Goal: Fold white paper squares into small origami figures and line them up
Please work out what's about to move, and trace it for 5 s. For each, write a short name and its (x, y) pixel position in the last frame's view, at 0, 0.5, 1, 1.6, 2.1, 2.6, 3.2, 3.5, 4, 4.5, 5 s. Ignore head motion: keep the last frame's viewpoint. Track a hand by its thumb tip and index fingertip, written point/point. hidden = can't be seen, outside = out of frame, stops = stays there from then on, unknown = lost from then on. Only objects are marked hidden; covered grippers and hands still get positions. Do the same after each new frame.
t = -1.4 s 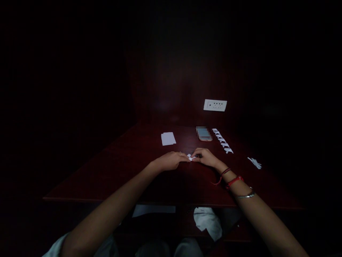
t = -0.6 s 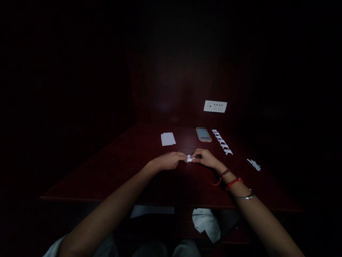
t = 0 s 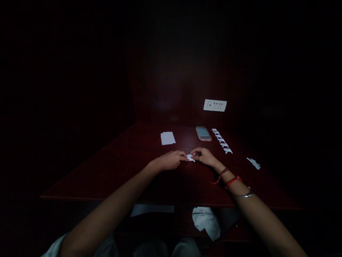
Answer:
right hand: (192, 158)/(190, 154) (193, 157)/(190, 154) (193, 157)/(191, 157) (193, 157)/(190, 152) (192, 156)/(190, 156) (192, 156)/(191, 156) (193, 156)/(191, 157) (193, 158)/(190, 160) (196, 159)/(191, 161) (197, 158)/(193, 159) (202, 158)/(198, 160)

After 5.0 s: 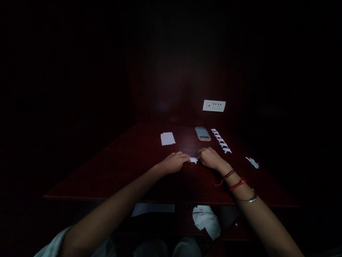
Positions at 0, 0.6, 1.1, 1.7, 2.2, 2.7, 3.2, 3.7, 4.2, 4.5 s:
small white origami figure: (193, 160) (191, 159) (190, 160) (189, 161) (191, 160) (196, 158) (196, 160) (197, 158) (198, 157) (211, 151)
left hand: (184, 163)/(193, 161) (179, 161)/(192, 162) (179, 159)/(189, 159) (179, 160)/(189, 160) (175, 155)/(183, 154) (176, 156)/(184, 156) (177, 157)/(185, 157) (177, 157)/(185, 157) (179, 157)/(187, 157) (186, 158)/(193, 158)
right hand: (202, 158)/(198, 160) (197, 160)/(191, 160) (195, 160)/(190, 160) (192, 160)/(190, 161) (192, 163)/(187, 152) (201, 149)/(198, 144) (198, 162)/(195, 156) (200, 162)/(198, 153) (200, 163)/(199, 155) (214, 155)/(211, 149)

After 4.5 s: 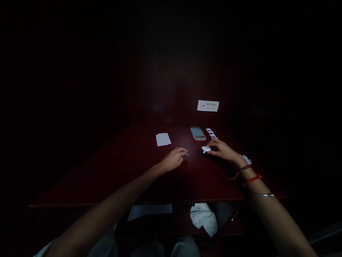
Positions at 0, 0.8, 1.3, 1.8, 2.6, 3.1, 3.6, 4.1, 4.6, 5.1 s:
small white origami figure: (206, 149) (226, 154) stops
white paper sheet: (164, 139) (164, 139) (164, 139) (164, 139) (162, 139) (187, 156) (196, 159) (195, 160) (195, 163) (195, 164)
left hand: (182, 157)/(189, 157) (201, 157)/(205, 156) (189, 154)/(193, 153) (152, 144)/(152, 139) (151, 143)/(153, 138) (173, 149)/(177, 143) (181, 159)/(187, 157) stops
right hand: (209, 153)/(206, 148) (228, 157)/(224, 152) (223, 154)/(219, 148) (172, 151)/(169, 145) (168, 138)/(166, 138) (197, 151)/(196, 147) (198, 151)/(195, 140) (195, 151)/(191, 151) (193, 157)/(187, 156) (195, 158)/(189, 159)

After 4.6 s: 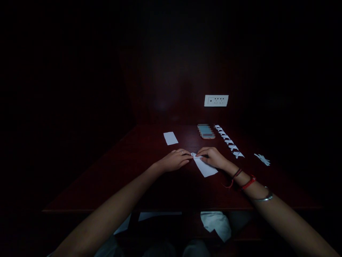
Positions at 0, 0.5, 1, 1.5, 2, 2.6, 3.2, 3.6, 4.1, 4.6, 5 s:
right hand: (202, 158)/(195, 158) (204, 159)/(198, 161) (205, 159)/(199, 161) (207, 161)/(202, 164) (206, 162)/(201, 165) (206, 163)/(201, 166) (210, 161)/(201, 163) (207, 159)/(195, 158) (207, 159)/(197, 159) (218, 158)/(210, 161) (202, 159)/(200, 157)

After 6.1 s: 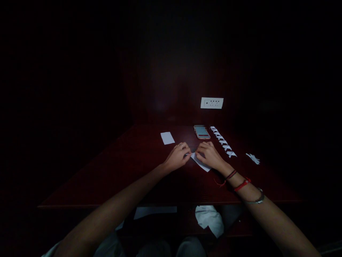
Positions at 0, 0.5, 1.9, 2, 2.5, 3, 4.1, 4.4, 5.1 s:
white paper sheet: (200, 163) (199, 157) (197, 156) (197, 156) (201, 154) (196, 160) stops
left hand: (190, 154)/(190, 155) (185, 152)/(186, 153) (184, 152)/(185, 152) (181, 150)/(182, 151) (188, 154)/(191, 151) (192, 163)/(195, 162) (187, 164)/(193, 162) stops
right hand: (197, 154)/(197, 155) (206, 148)/(206, 149) (198, 152)/(198, 154) (200, 151)/(199, 153) (204, 147)/(202, 146) (203, 153)/(202, 148) (200, 157)/(199, 150) stops

